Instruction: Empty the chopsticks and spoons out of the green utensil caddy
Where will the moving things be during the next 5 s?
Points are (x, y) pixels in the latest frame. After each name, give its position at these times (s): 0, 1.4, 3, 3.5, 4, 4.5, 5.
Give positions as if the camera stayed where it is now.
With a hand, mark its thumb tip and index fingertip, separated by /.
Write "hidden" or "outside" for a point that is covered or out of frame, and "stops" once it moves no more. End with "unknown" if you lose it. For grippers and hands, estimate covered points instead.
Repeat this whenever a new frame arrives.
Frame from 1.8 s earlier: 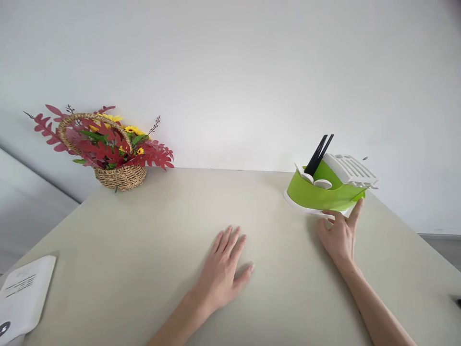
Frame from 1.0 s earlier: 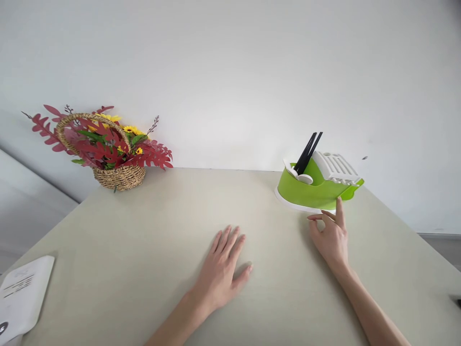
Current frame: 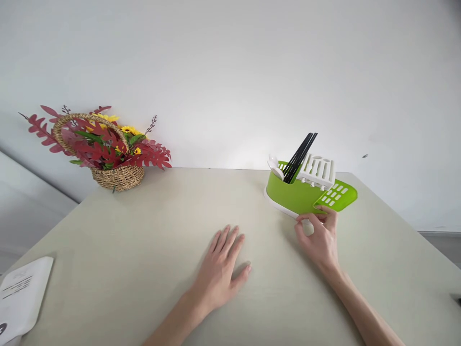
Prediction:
green utensil caddy with white rack: (308, 193) (259, 206) stops
bunch of black chopsticks: (300, 159) (239, 175) hidden (255, 174) (253, 173) (253, 174) (230, 149)
bunch of white spoons: (277, 170) (225, 193) (244, 201) stops
left hand: (249, 266)/(247, 237) (239, 255)/(244, 251) unknown
right hand: (299, 223)/(298, 222) (275, 248)/(270, 246) (290, 220)/(288, 218) (289, 220)/(286, 219) stops

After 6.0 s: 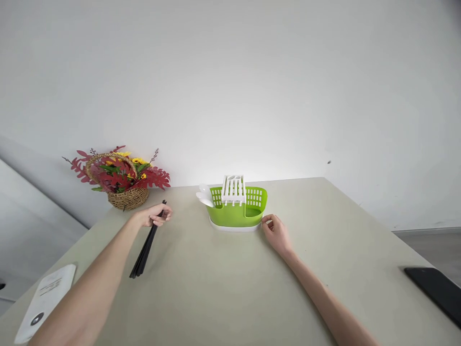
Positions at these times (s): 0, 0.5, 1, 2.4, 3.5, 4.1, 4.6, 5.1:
bunch of black chopsticks: (148, 242) (154, 246) (142, 249) (135, 247) stops
bunch of white spoons: (206, 199) (206, 199) (206, 199) (204, 196) (213, 193) (212, 193) (210, 193) (207, 181)
left hand: (173, 213)/(166, 214) (167, 213)/(158, 222) (164, 220)/(156, 225) (207, 195)/(208, 180) (222, 186)/(215, 196) (219, 178)/(214, 191) (214, 174)/(211, 186) (202, 156)/(195, 168)

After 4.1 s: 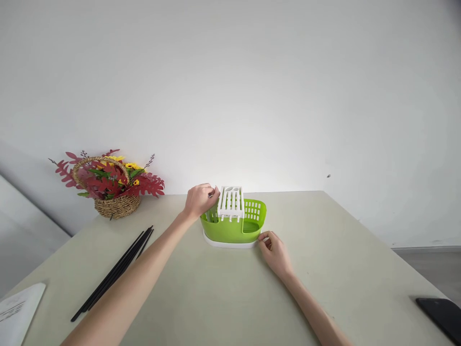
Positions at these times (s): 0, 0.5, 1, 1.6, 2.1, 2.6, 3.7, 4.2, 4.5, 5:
bunch of white spoons: (209, 207) (207, 208) (204, 195) (194, 186) hidden hidden (165, 275) (172, 278) (166, 278) (166, 278)
left hand: (217, 189)/(211, 203) (212, 185)/(208, 197) (200, 166)/(192, 178) (179, 159)/(181, 173) unknown

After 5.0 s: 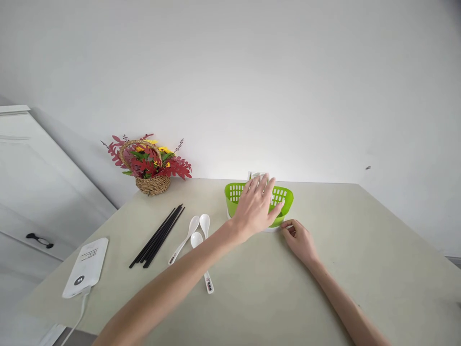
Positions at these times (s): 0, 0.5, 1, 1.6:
green utensil caddy with white rack: (259, 204) (224, 188) (198, 185) (185, 187)
left hand: (282, 201)/(277, 180) (227, 179)/(233, 165) (195, 174)/(200, 164) (218, 207)/(224, 194)

